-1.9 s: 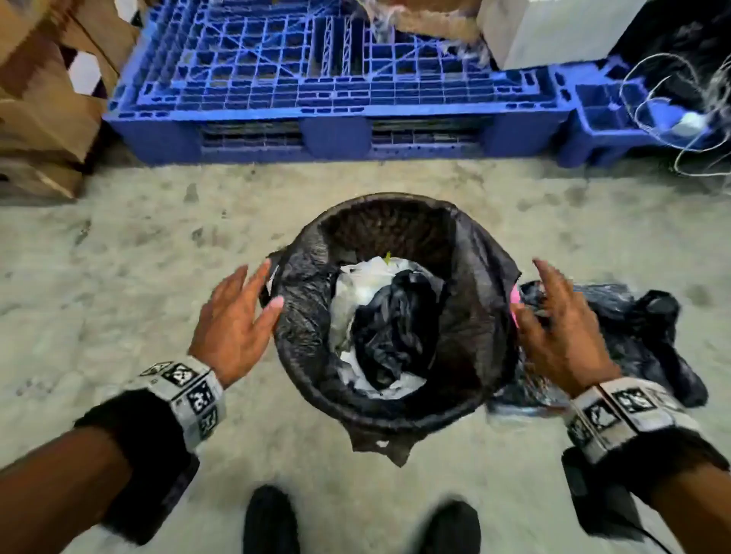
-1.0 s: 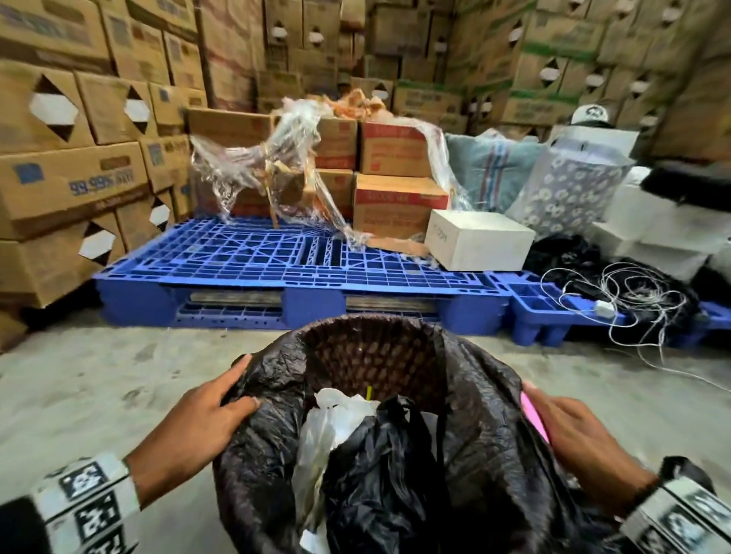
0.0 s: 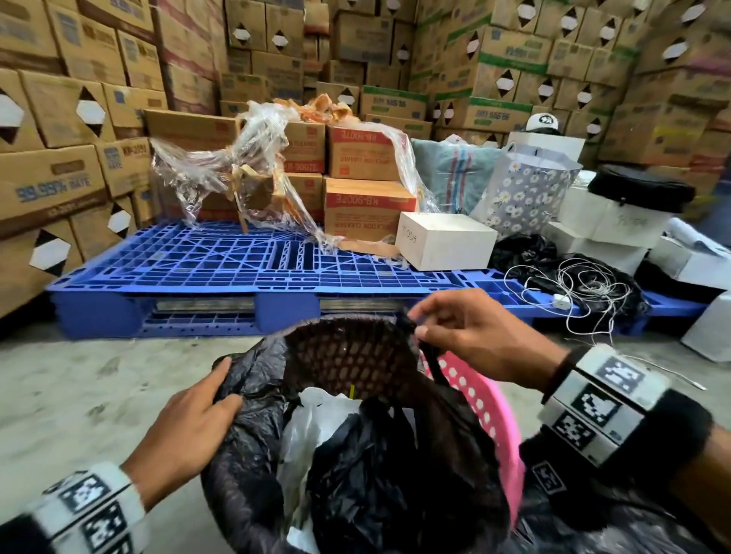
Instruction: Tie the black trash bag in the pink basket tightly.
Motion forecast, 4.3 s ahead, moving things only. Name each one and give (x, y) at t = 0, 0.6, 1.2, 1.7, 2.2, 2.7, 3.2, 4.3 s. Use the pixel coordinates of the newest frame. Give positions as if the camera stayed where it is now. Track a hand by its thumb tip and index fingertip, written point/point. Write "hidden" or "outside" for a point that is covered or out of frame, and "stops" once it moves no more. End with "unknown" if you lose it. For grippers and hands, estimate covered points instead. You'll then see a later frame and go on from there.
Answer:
filled black trash bag: (360, 451) (279, 422) (304, 418) (302, 435) (313, 445) (311, 422) (314, 425) (308, 447)
left hand: (239, 390)/(233, 350) (215, 299)/(209, 280) (304, 277)/(335, 257) (285, 335)/(244, 350) (233, 360)/(197, 379) (343, 296)/(354, 313) (334, 303)/(335, 320) (325, 331)/(320, 353)
right hand: (416, 329)/(408, 326) (335, 282)/(326, 259) (324, 318)/(315, 316) (388, 364)/(392, 355) (403, 317)/(408, 344) (345, 292)/(334, 285) (339, 293)/(323, 256) (325, 329)/(351, 337)

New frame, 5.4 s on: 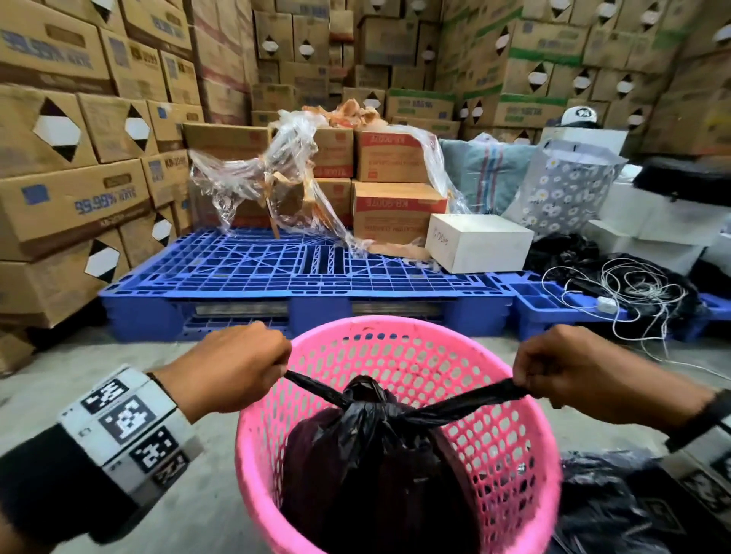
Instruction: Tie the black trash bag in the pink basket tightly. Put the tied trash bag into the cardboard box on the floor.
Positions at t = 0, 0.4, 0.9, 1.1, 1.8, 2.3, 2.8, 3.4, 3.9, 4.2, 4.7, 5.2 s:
filled black trash bag: (377, 468) (378, 480) (379, 473) (377, 474) (376, 482) (380, 481) (383, 488) (390, 438) (422, 92) hidden hidden hidden
left hand: (288, 360)/(278, 366) (380, 357)/(399, 370) (376, 361)/(365, 385) (376, 372)/(360, 395) (371, 367)/(375, 386) (304, 389)/(307, 400) (385, 398)/(394, 414) (355, 356)/(349, 369) (283, 50)/(300, 51) unknown
right hand: (526, 385)/(523, 394) (375, 341)/(371, 350) (381, 390)/(375, 390) (388, 381)/(377, 382) (385, 374)/(391, 362) (467, 413)/(460, 430) (392, 382)/(388, 379) (478, 438)/(457, 365) (638, 208)/(605, 244) unknown

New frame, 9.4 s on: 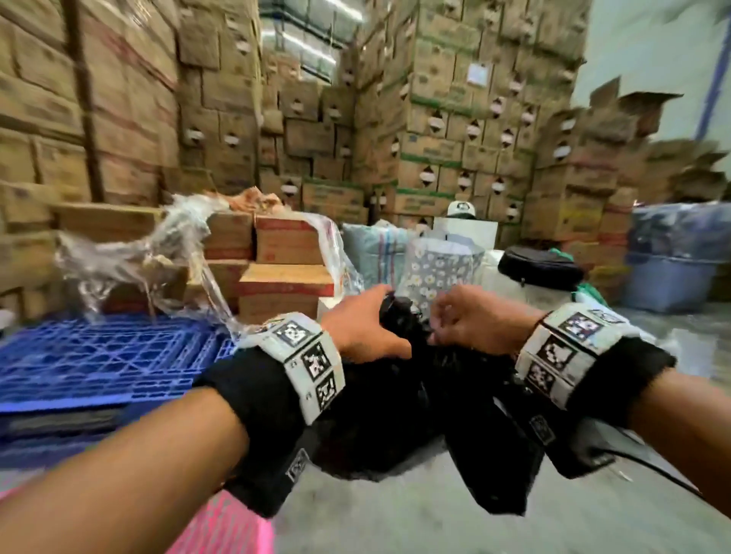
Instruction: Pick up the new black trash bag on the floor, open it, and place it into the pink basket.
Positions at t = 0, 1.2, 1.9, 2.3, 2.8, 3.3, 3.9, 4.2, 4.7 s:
new empty black trash bag: (417, 406) outside outside outside outside outside outside outside outside
left hand: (410, 346)/(395, 293) (10, 501)/(47, 417) outside outside outside unknown
right hand: (428, 345)/(440, 339) (188, 440)/(197, 453) outside outside outside outside outside outside outside/(239, 537)

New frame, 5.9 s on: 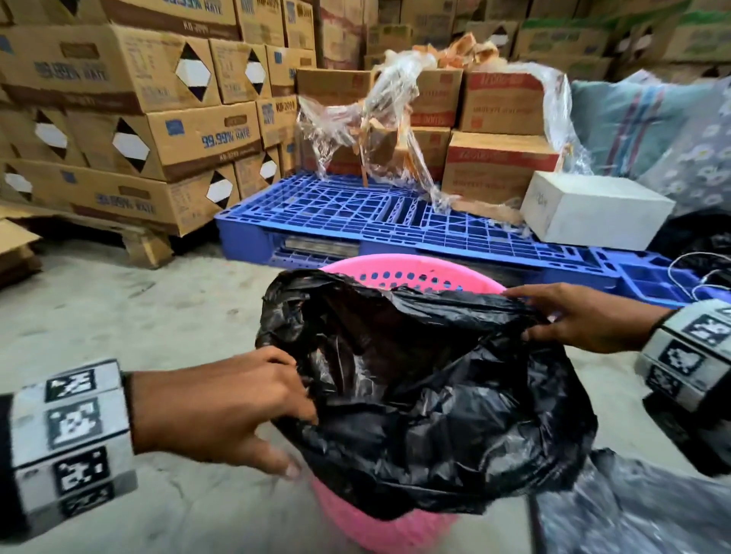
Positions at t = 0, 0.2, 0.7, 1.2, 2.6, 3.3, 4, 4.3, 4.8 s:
new empty black trash bag: (423, 388) (419, 375) (415, 380) (361, 347) (430, 321) (426, 353) (423, 348) (422, 350) (431, 347)
pink plastic basket: (405, 406) (408, 392) (408, 391) (404, 382) (421, 396) (419, 402) stops
left hand: (304, 476)/(327, 427) (266, 372)/(282, 373) (397, 486)/(381, 444) (258, 345)/(311, 326) (386, 419)/(366, 397) (303, 457)/(316, 466) (341, 448)/(347, 433) (328, 450)/(334, 441) (365, 433)/(364, 374)
right hand: (517, 339)/(493, 295) (524, 360)/(498, 311) (542, 423)/(499, 365) (442, 462)/(401, 380) (520, 432)/(534, 391) (536, 442)/(540, 434) (556, 441)/(532, 435) (552, 439)/(538, 439) (563, 451)/(516, 432)

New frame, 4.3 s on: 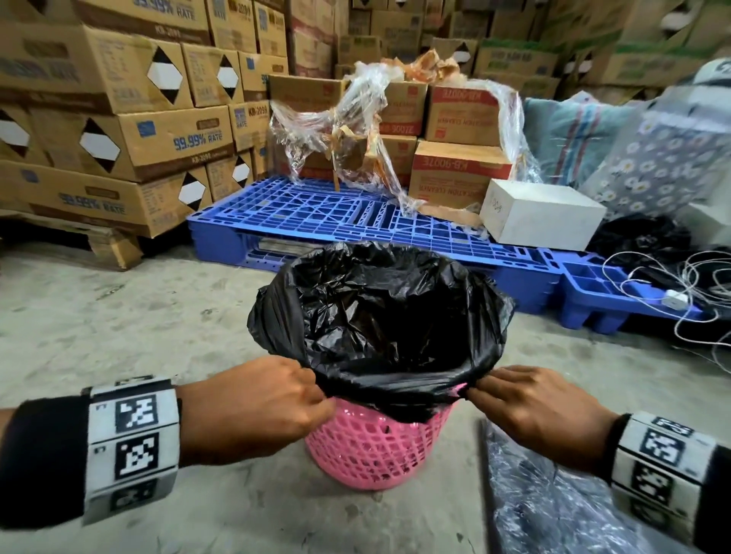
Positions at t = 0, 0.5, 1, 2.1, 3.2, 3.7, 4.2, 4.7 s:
new empty black trash bag: (383, 329) (390, 326) (386, 326) (389, 323) (409, 354) (410, 358) (411, 363) (398, 350)
pink plastic basket: (379, 377) (379, 377) (379, 377) (377, 370) (400, 373) (400, 371) (404, 378) (387, 392)
left hand: (302, 414)/(307, 407) (333, 396)/(333, 350) (333, 399)/(337, 359) (301, 369)/(313, 348) (320, 312)/(318, 275) (318, 310)/(323, 275) (315, 311)/(324, 276) (321, 316)/(325, 282)
right hand: (488, 397)/(478, 399) (498, 409)/(461, 396) (499, 369)/(480, 318) (428, 402)/(425, 389) (360, 412)/(332, 362) (353, 406)/(349, 384) (372, 344)/(363, 326) (476, 343)/(503, 293)

